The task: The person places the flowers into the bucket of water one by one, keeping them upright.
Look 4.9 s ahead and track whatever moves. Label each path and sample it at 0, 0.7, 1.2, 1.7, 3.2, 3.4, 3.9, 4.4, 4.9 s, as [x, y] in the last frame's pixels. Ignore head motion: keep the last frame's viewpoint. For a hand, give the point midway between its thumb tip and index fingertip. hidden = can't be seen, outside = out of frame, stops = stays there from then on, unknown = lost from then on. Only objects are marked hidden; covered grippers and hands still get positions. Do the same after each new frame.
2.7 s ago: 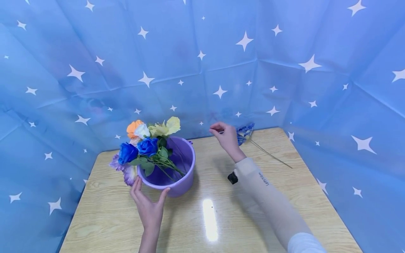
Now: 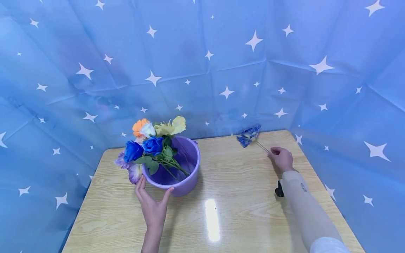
blue iris flower with yellow center: [251, 138] [251, 139] [250, 139] [248, 137] [237, 130] [235, 128] [225, 127] [216, 125] [211, 122]
right hand: [275, 151] [273, 153] [272, 154] [270, 152] [259, 145] [257, 145] [249, 142] [238, 140] [232, 138]

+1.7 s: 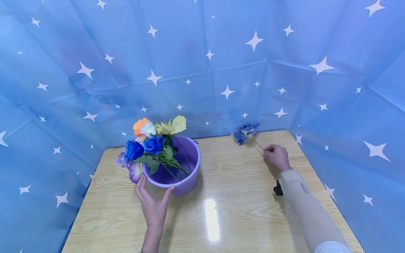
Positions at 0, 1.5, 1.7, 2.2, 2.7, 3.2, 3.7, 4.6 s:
blue iris flower with yellow center: [249, 136] [238, 129] [236, 127] [226, 126] [216, 123] [212, 121] [202, 116] [164, 110]
right hand: [270, 151] [259, 145] [257, 144] [249, 142] [238, 140] [232, 138] [225, 134] [194, 127]

